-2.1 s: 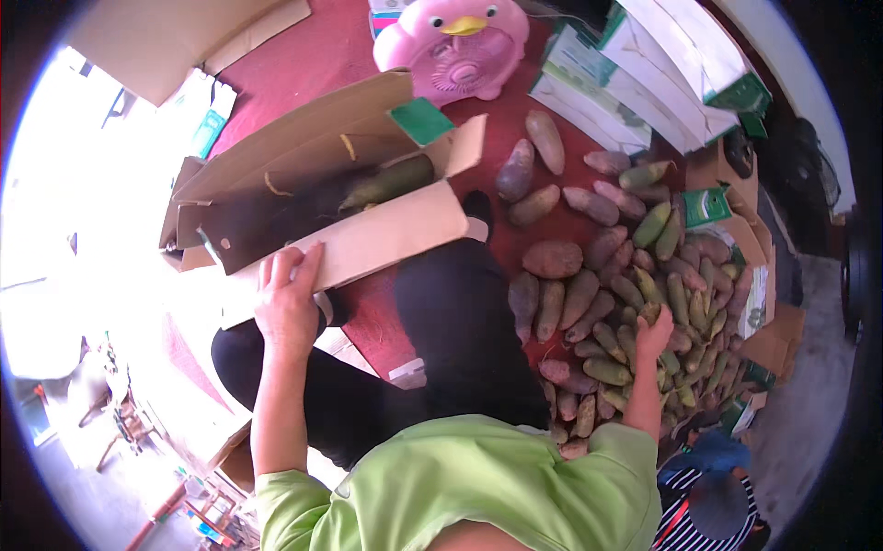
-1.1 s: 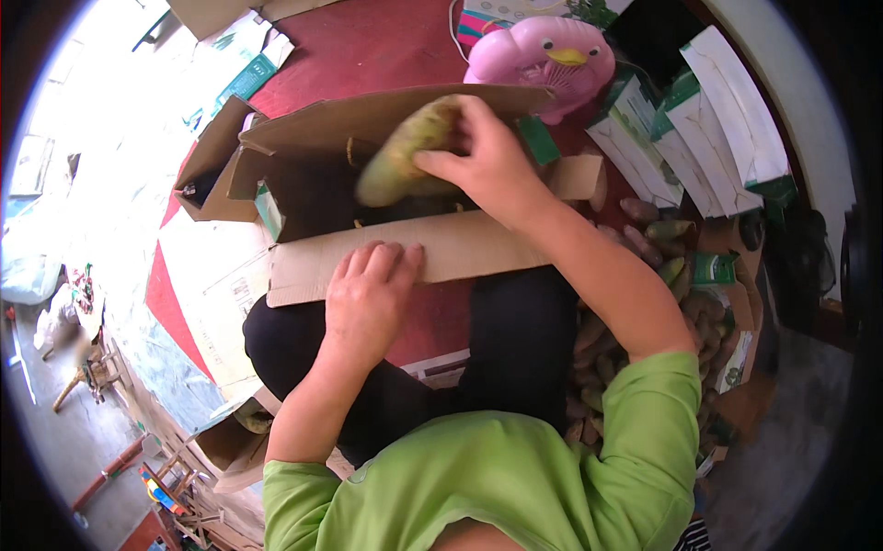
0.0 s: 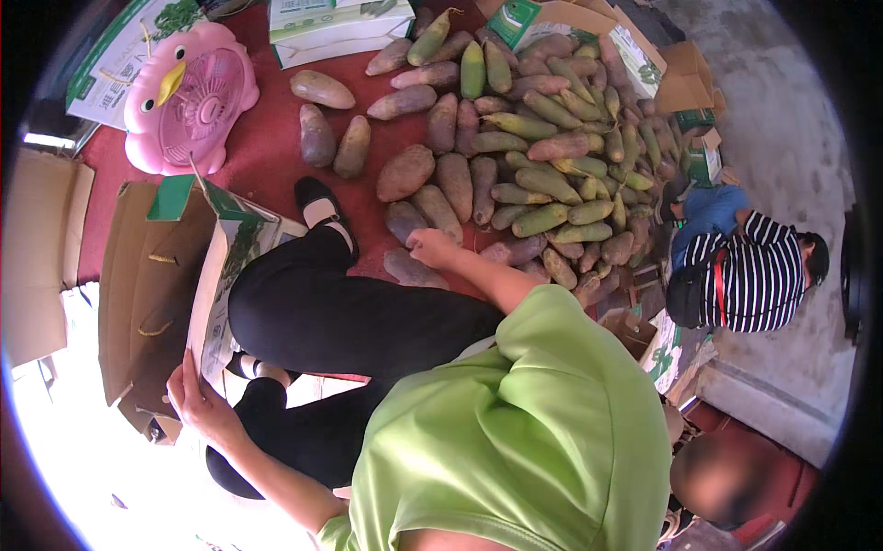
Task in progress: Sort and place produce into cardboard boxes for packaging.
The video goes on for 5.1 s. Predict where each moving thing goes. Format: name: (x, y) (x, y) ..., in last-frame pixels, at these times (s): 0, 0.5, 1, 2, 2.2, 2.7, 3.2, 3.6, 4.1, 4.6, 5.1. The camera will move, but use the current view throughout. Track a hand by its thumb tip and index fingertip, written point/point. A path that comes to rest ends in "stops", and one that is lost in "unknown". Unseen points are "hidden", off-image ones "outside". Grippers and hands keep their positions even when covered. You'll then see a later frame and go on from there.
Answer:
long green radish with yellow tip: hidden hidden hidden (358, 55) (235, 158) hidden hidden hidden (205, 234) stops
thick green radish: hidden hidden hidden hidden hidden hidden hidden hidden hidden (511, 134) (135, 152)
left hand: (198, 381)/(184, 351) (203, 381)/(187, 347) (212, 381)/(196, 350) (215, 375)/(200, 349) (214, 376)/(202, 351) (205, 377)/(192, 348) (199, 375)/(185, 345) (202, 380)/(186, 348) (213, 374)/(196, 344) (219, 373)/(201, 351) (223, 369)/(204, 347)
right hand: (413, 252)/(410, 246) (492, 198)/(491, 182) (505, 198)/(504, 194) (419, 59)/(418, 2) (201, 205)/(170, 135) (296, 182)/(289, 157) (466, 231)/(467, 216) (518, 222)/(517, 211) (524, 222)/(525, 207) (515, 163)/(512, 138) (135, 79)/(125, 29)

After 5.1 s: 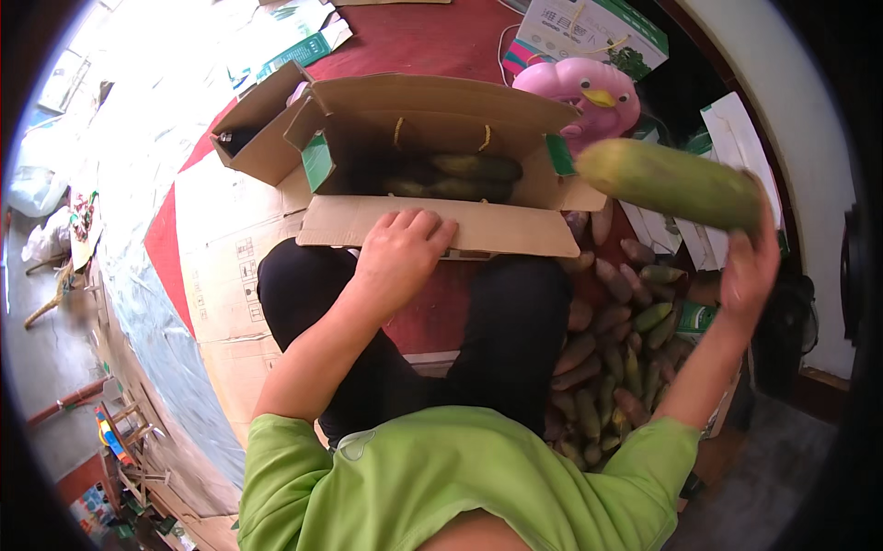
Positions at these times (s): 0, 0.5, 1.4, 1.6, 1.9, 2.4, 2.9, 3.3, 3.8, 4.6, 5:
thick green radish: (669, 183) (416, 176) (435, 172) (420, 170) (419, 171) (402, 167) (422, 164) stops
left hand: (434, 248)/(453, 223) (438, 250)/(454, 225) (446, 250)/(458, 225) (450, 255)/(460, 229) (453, 258)/(460, 230) (454, 258)/(459, 233) (420, 230)/(440, 213) (411, 205)/(433, 185) (404, 196)/(422, 177) (413, 235)/(427, 218) (417, 238)/(430, 221)
right hand: (736, 229)/(741, 176) (434, 126)/(418, 97) (471, 182)/(470, 155) (459, 193)/(458, 161) (456, 194)/(456, 161) (430, 178)/(430, 153) (528, 124)/(521, 94) (615, 284)/(618, 270) (532, 377)/(537, 370) (580, 382)/(592, 371) (605, 342)/(624, 330)

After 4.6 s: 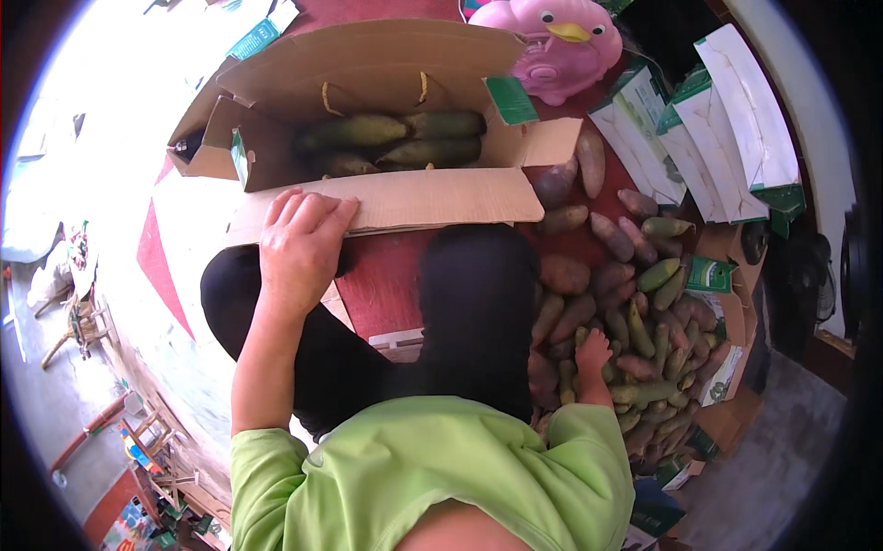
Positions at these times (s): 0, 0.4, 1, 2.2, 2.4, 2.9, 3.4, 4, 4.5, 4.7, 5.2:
open cardboard gift box with green tabs: (386, 138) (386, 138) (386, 138) (386, 138) (395, 137) (393, 139) (400, 121) (382, 128) (384, 135) (381, 137) (391, 127)
long rough green radish: hidden (614, 297) (673, 93) hidden hidden hidden hidden hidden hidden hidden hidden
left hand: (337, 224)/(348, 203) (340, 227)/(352, 205) (334, 205)/(343, 180) (324, 191)/(314, 163) (324, 188)/(316, 163) (319, 189)/(311, 163) (240, 177)/(241, 153) (223, 143)/(246, 144) (226, 140)/(249, 144) (225, 144)/(249, 145) (218, 150)/(242, 148)
right hand: (581, 346)/(593, 333) (603, 304)/(624, 289) (740, 124)/(753, 74) (591, 98)/(592, 88) (561, 105)/(554, 104) (544, 107)/(530, 109) (540, 104)/(525, 106) (541, 107)/(526, 111) (542, 108)/(524, 110) (543, 104)/(526, 107) (550, 99)/(536, 104)

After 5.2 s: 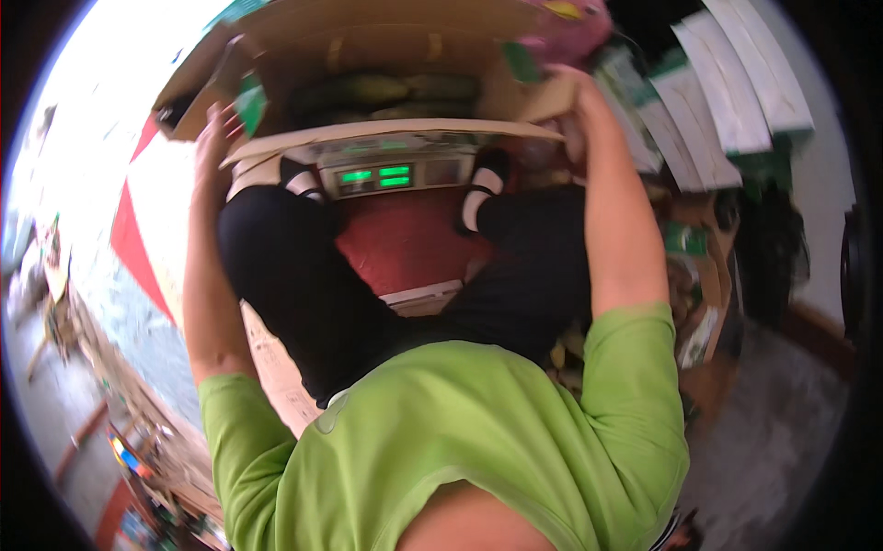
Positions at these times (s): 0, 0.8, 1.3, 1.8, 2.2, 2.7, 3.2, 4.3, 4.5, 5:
open cardboard gift box with green tabs: (393, 85) (386, 84) (386, 84) (386, 84) (386, 84) (386, 84) (386, 82) (247, 127) (198, 234) (254, 413)
curved green radish: hidden hidden (581, 346) (578, 292) (717, 155) (395, 95) stops
right hand: (545, 66)/(531, 70) (578, 311)/(586, 302) (548, 323)/(548, 315) (592, 287)/(608, 270) (736, 204)/(759, 191) (593, 44)/(591, 33) (541, 73)/(528, 81) (413, 14)/(396, 18) (274, 107)/(270, 96) (284, 345)/(279, 331)

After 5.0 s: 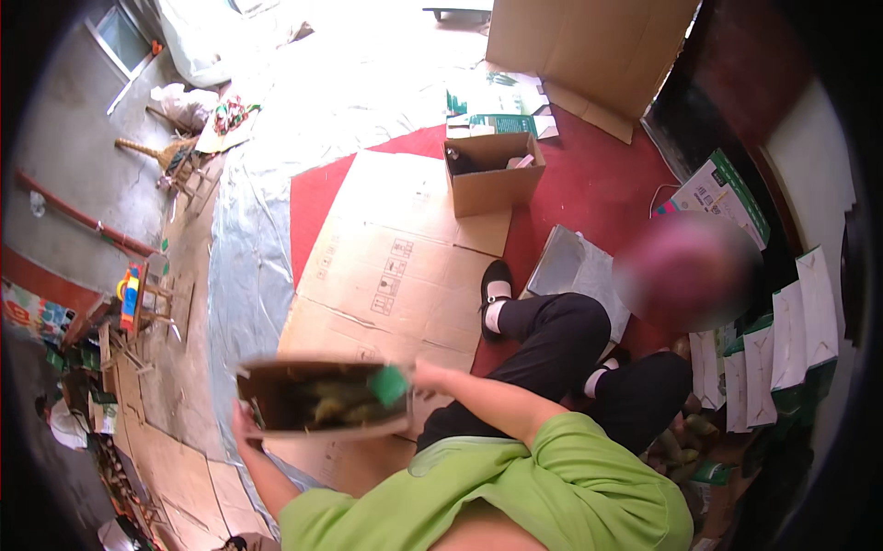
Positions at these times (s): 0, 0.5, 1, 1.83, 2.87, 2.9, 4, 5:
green and white cardboard gift box: (820, 314) (820, 314) (820, 314) (820, 314) (820, 314) (820, 314) (820, 335) hidden
left hand: (243, 389)/(261, 388) (239, 421)/(258, 424) (385, 311)/(380, 298) (422, 412)/(416, 402) (469, 274)/(479, 262) (472, 269)/(481, 257) (503, 230)/(505, 219) (562, 243)/(568, 225)
right hand: (415, 377)/(414, 365) (453, 290)/(444, 277) (628, 270)/(627, 259) (649, 289)/(648, 276) (791, 359)/(798, 362) (795, 363)/(802, 371) (814, 402)/(822, 405) unknown

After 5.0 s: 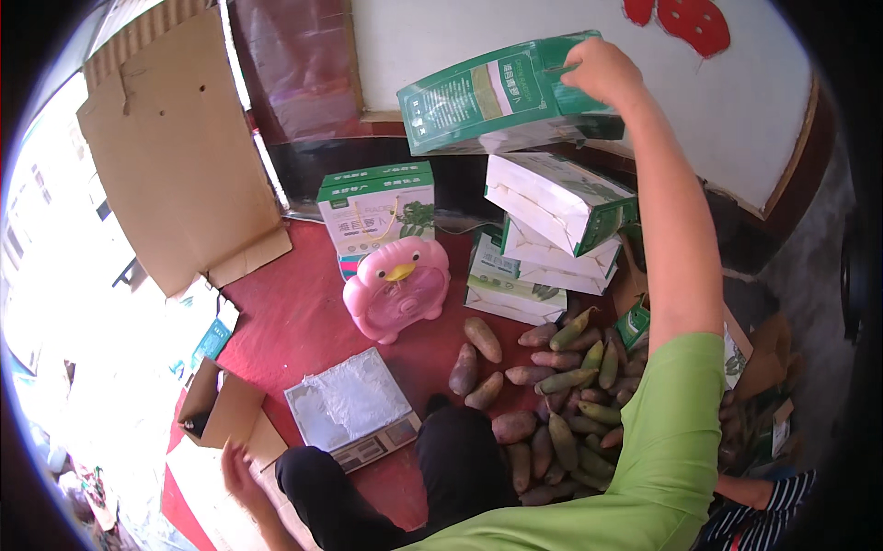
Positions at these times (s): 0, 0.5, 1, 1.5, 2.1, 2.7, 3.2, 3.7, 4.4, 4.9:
green and white cardboard gift box: (504, 96) (361, 337) (311, 371) (314, 391) (285, 414) (296, 396) (311, 397) (316, 390) (325, 390) (325, 390)
left hand: (243, 459)/(234, 443) (315, 441)/(334, 416) (269, 449)/(293, 429) (275, 448)/(274, 445) (300, 447)/(292, 442) (312, 467)/(314, 465) (293, 446)/(292, 412) (292, 434)/(299, 420) (292, 445)/(298, 426) (298, 447)/(304, 428)
right hand: (570, 78)/(567, 65) (373, 186)/(365, 167) (300, 297)/(293, 290) (234, 368)/(234, 347) (322, 421)/(330, 405) (354, 396)/(351, 395) (364, 406)/(366, 408) (413, 405)/(414, 386) (559, 415)/(580, 418) (572, 406)/(574, 413)

